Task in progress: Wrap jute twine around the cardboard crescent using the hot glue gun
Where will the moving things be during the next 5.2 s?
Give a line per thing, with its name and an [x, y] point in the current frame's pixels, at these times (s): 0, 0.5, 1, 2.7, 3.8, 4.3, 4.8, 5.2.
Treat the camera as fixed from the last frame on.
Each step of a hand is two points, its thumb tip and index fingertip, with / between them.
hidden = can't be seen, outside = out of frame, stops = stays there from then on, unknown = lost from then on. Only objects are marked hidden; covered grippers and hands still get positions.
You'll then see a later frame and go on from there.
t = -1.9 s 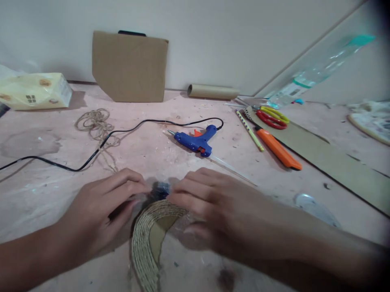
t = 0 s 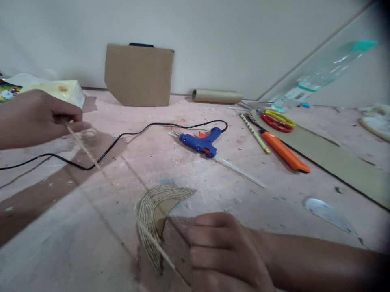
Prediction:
twine-covered cardboard crescent: [155, 209] [155, 209] [155, 209] [162, 204] [159, 203] [159, 205] [157, 208] [157, 208]
jute twine: [82, 144] [74, 137] [64, 129] [54, 124] [96, 139] [100, 140] stops
blue hot glue gun: [200, 144] [200, 144] [200, 144] hidden [218, 228] [216, 231] [217, 235] [218, 237]

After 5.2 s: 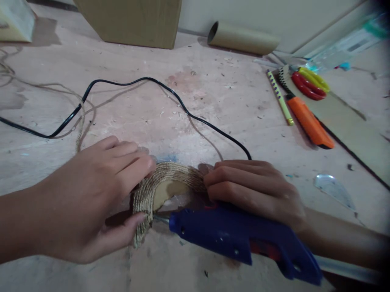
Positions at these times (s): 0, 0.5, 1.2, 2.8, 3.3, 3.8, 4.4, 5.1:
blue hot glue gun: [243, 236] [243, 234] [242, 228] [240, 219] [239, 215] [238, 211] [238, 207] [237, 201]
right hand: [212, 202]/[213, 205] [208, 196]/[210, 201] [217, 196]/[212, 198] [212, 195]/[210, 192] [215, 192]/[213, 190] [217, 192]/[212, 187] [226, 204]/[214, 188] [221, 205]/[216, 186]

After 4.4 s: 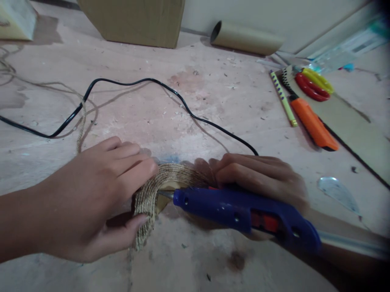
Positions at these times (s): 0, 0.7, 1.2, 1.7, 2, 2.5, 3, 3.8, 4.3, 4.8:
twine-covered cardboard crescent: [155, 189] [155, 188] [160, 183] [158, 172] [162, 171] [162, 171] [162, 171] [165, 180] stops
jute twine: [58, 87] [52, 85] [37, 82] [2, 84] outside [31, 84] [71, 89] [72, 90] [75, 92] [76, 91]
blue hot glue gun: [244, 212] [243, 205] [224, 126] [221, 102] stops
left hand: [141, 205]/[146, 193] [142, 203]/[147, 193] [139, 212]/[143, 196] [142, 198]/[129, 213] [147, 202]/[131, 230] [171, 200]/[141, 226] unknown
right hand: [231, 208]/[217, 190] [226, 208]/[219, 188] [217, 127]/[211, 115] [220, 171]/[209, 162] [169, 233]/[187, 212] [182, 214]/[188, 202] [180, 198]/[186, 196] [178, 192]/[182, 208] [183, 194]/[181, 209] [183, 199]/[177, 207]

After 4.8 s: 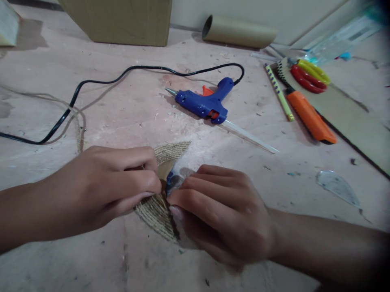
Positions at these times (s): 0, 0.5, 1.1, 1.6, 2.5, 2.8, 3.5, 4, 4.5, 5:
right hand: [176, 203]/[172, 212] [163, 223]/[173, 216] [164, 220]/[173, 216] [166, 215]/[171, 214] [166, 213]/[174, 215] [164, 214]/[173, 215] [167, 214]/[171, 214] [165, 215]/[166, 209] [167, 214]/[163, 207] [167, 213]/[163, 206]

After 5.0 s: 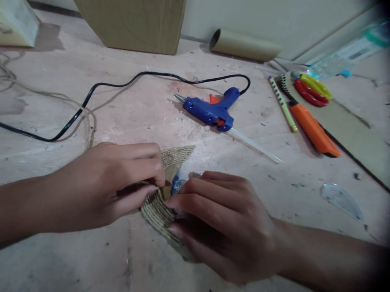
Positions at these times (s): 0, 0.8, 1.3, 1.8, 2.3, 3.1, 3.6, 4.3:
twine-covered cardboard crescent: [161, 193] [158, 191] [157, 191] [156, 191] [156, 190] stops
jute twine: [67, 100] [64, 98] [65, 97] [64, 97] [62, 97] [57, 95] [62, 91] [58, 91]
left hand: [151, 178]/[158, 193] [152, 174]/[153, 185] [153, 170]/[153, 182] [157, 170]/[151, 181] [155, 169]/[150, 179] [156, 168]/[147, 179] [156, 164]/[149, 178] [157, 165]/[148, 177]
right hand: [173, 218]/[169, 211] [173, 217]/[165, 205] [174, 218]/[165, 207] [173, 222]/[162, 201] [170, 221]/[159, 194] [169, 226]/[158, 198] [173, 222]/[154, 196] [184, 224]/[160, 210]

